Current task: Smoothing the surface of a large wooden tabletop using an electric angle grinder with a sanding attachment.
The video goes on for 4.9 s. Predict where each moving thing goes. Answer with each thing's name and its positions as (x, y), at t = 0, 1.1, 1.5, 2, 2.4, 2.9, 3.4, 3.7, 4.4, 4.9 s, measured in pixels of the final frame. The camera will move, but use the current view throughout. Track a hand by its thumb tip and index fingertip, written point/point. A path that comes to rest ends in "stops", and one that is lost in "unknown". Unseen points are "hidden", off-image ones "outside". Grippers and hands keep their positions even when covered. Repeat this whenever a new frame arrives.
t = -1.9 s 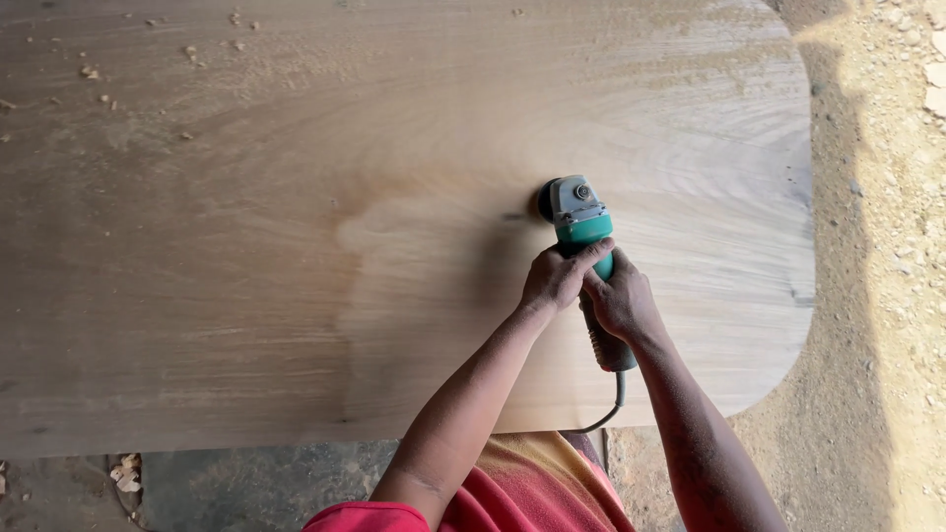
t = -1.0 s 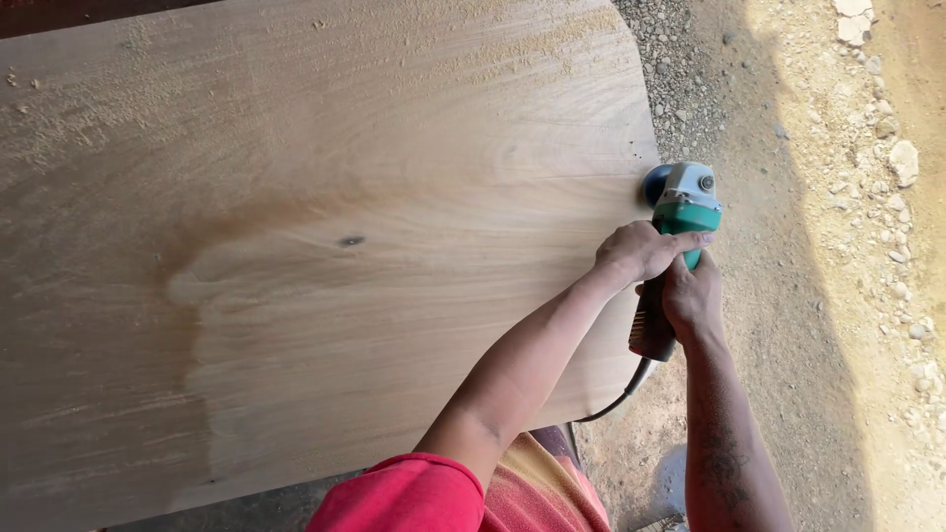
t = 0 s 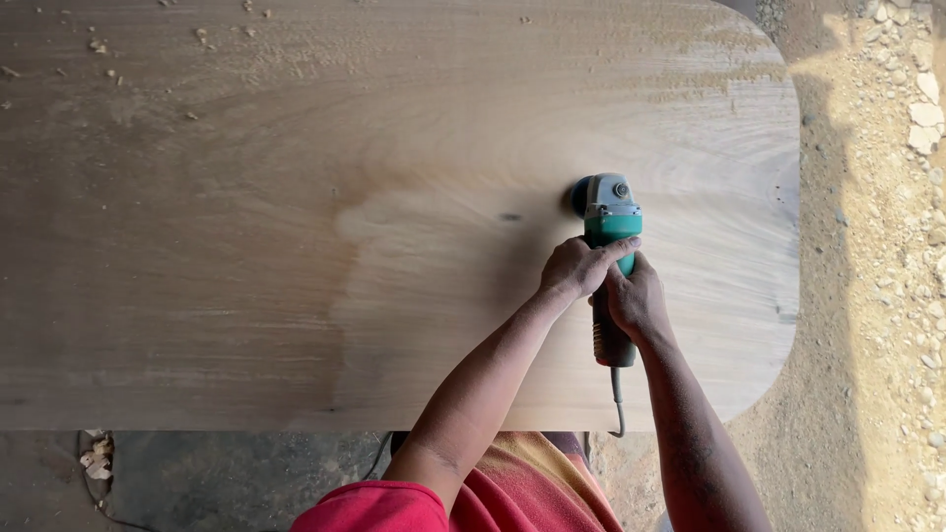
teal corded angle grinder: (613, 260) (474, 243) (575, 258) (684, 276) (748, 287) (789, 288) (733, 264) (696, 268) (547, 251) (485, 248)
left hand: (637, 247)/(606, 260) (480, 221)/(478, 247) (590, 237)/(576, 252) (710, 260)/(676, 273) (777, 273)/(731, 295) (829, 281)/(763, 291) (768, 250)/(718, 270) (728, 253)/(683, 273) (564, 233)/(547, 254) (490, 225)/(490, 247)
right hand: (604, 255)/(607, 262) (457, 243)/(477, 237) (561, 256)/(573, 259) (673, 270)/(677, 280) (745, 277)/(738, 288) (796, 274)/(778, 286) (729, 255)/(722, 262) (688, 257)/(682, 268) (535, 247)/(543, 252) (472, 246)/(490, 243)

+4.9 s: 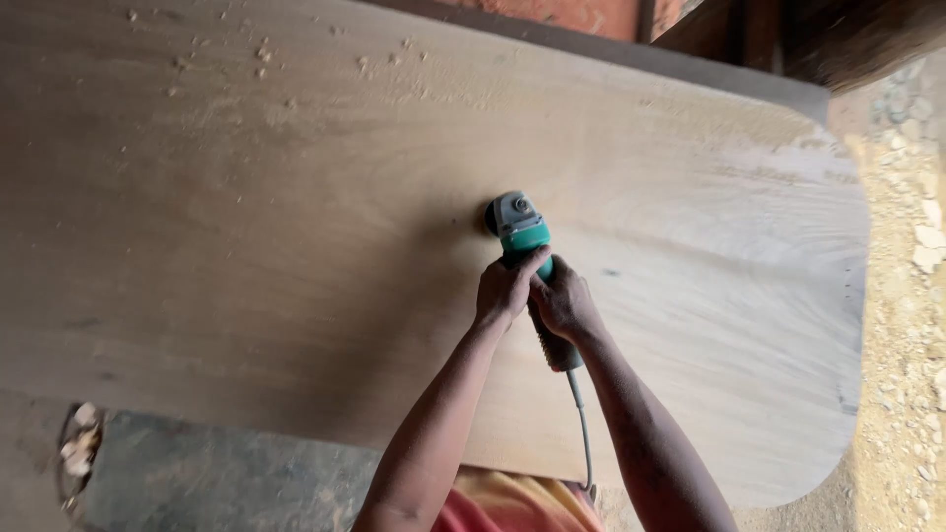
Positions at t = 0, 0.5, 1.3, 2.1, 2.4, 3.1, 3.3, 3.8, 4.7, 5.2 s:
teal corded angle grinder: (535, 273) (634, 308) (762, 350) (779, 338) (738, 327) (618, 289) (576, 278) (568, 273) (746, 327) (874, 401)
left hand: (548, 252)/(535, 273) (654, 290)/(625, 308) (794, 337)/(740, 352) (816, 331)/(754, 341) (772, 318)/(717, 328) (643, 272)/(607, 293) (594, 258)/(568, 283) (581, 250)/(564, 267) (779, 313)/(730, 320) (717, 321)/(704, 263)
right hand: (526, 268)/(538, 270) (627, 302)/(629, 306) (764, 337)/(752, 348) (784, 329)/(768, 340) (738, 318)/(726, 326) (614, 279)/(610, 290) (568, 271)/(572, 278) (558, 267)/(566, 271) (752, 313)/(740, 326) (886, 393)/(855, 395)

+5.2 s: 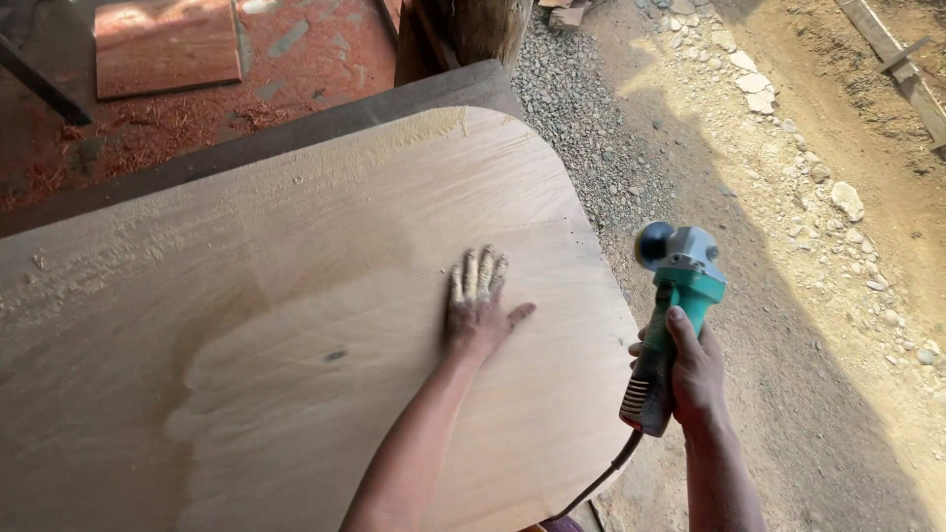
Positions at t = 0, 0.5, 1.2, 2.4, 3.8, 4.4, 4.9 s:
teal corded angle grinder: (674, 321) (621, 327) (536, 333) (367, 384) (583, 338) (585, 346) (476, 388)
left hand: (535, 304)/(501, 254) (394, 321)/(338, 294) (449, 517)/(450, 507) (357, 372)/(378, 367) (596, 316)/(562, 319) (603, 329)/(568, 326) (478, 374)/(464, 369)
right hand: (674, 311)/(664, 319) (617, 299)/(607, 311) (521, 312)/(527, 321) (341, 369)/(358, 370) (570, 315)/(572, 330) (577, 321)/(577, 339) (460, 366)/(468, 376)

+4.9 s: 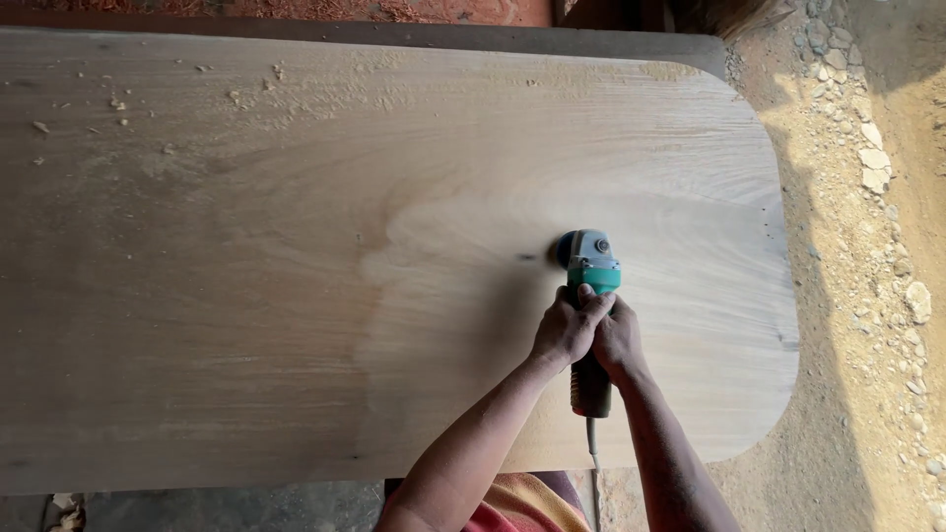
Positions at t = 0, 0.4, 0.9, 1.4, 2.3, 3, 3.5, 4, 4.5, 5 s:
teal corded angle grinder: (593, 313) (466, 321) (571, 329) (612, 340) (637, 361) (672, 370) (537, 352) (665, 362) (704, 374) (575, 368)
left hand: (613, 296)/(576, 297) (474, 300)/(471, 311) (580, 304)/(559, 301) (438, 301)/(404, 258) (373, 385)/(323, 354) (281, 360)/(221, 358) stops
right hand: (588, 288)/(582, 303) (451, 300)/(462, 306) (563, 305)/(563, 316) (609, 316)/(603, 327) (630, 336)/(626, 346) (675, 344)/(666, 357) (524, 333)/(529, 342) (655, 340)/(650, 347) (712, 348)/(696, 361) (570, 344)/(565, 356)

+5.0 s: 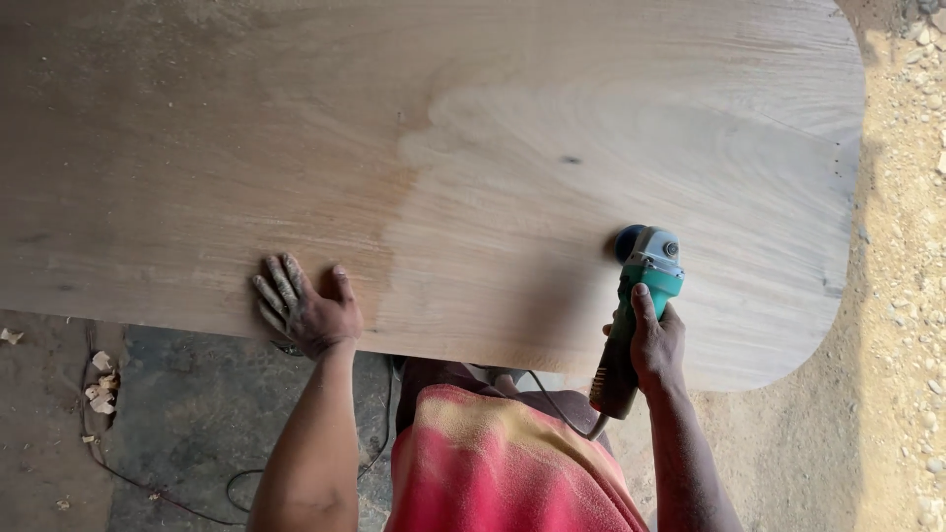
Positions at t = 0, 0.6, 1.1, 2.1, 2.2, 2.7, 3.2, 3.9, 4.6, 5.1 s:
teal corded angle grinder: (640, 313) (517, 272) (547, 293) (630, 377) (679, 399) outside (662, 508) (469, 242) (600, 256) (479, 224)
left hand: (339, 267)/(280, 253) (354, 284)/(299, 241) (302, 273)/(237, 239) (317, 271)/(252, 248) (398, 279)/(356, 232) (624, 193)/(613, 129) (528, 276)/(516, 211) (294, 247)/(235, 214) stops
right hand: (641, 288)/(628, 302) (511, 243)/(510, 253) (538, 269)/(537, 277) (631, 355)/(621, 363) (692, 377)/(672, 387) outside (681, 495)/(659, 487) (450, 217)/(458, 234) (606, 227)/(598, 246) (460, 198)/(472, 218)

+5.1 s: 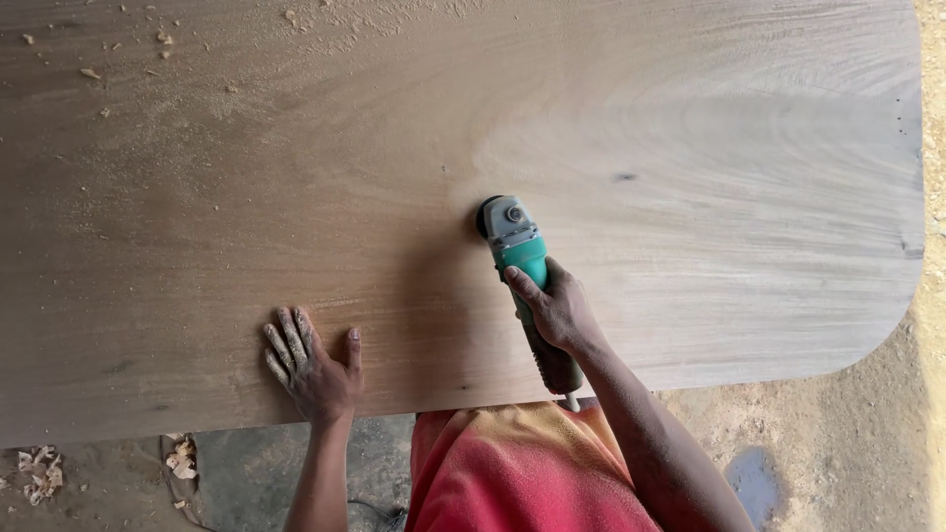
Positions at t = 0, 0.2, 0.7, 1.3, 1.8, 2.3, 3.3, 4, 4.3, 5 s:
teal corded angle grinder: (532, 288) (561, 293) (705, 304) (670, 332) (569, 365) (669, 427) (440, 473) (501, 480) (571, 446) (500, 440)
left hand: (356, 332)/(292, 309) (355, 335)/(292, 313) (567, 266)/(546, 216) (515, 334)/(491, 280) (566, 368)/(573, 363) (705, 431)/(678, 409) (445, 470)/(449, 466) (503, 480)/(507, 460) (591, 445)/(575, 439) (499, 429)/(506, 415)
right hand: (512, 269)/(522, 278) (537, 276)/(543, 283) (706, 277)/(690, 288) (671, 310)/(659, 318) (553, 359)/(557, 342) (667, 406)/(655, 414) (425, 470)/(439, 458) (490, 475)/(495, 459) (563, 435)/(561, 432) (491, 433)/(495, 413)

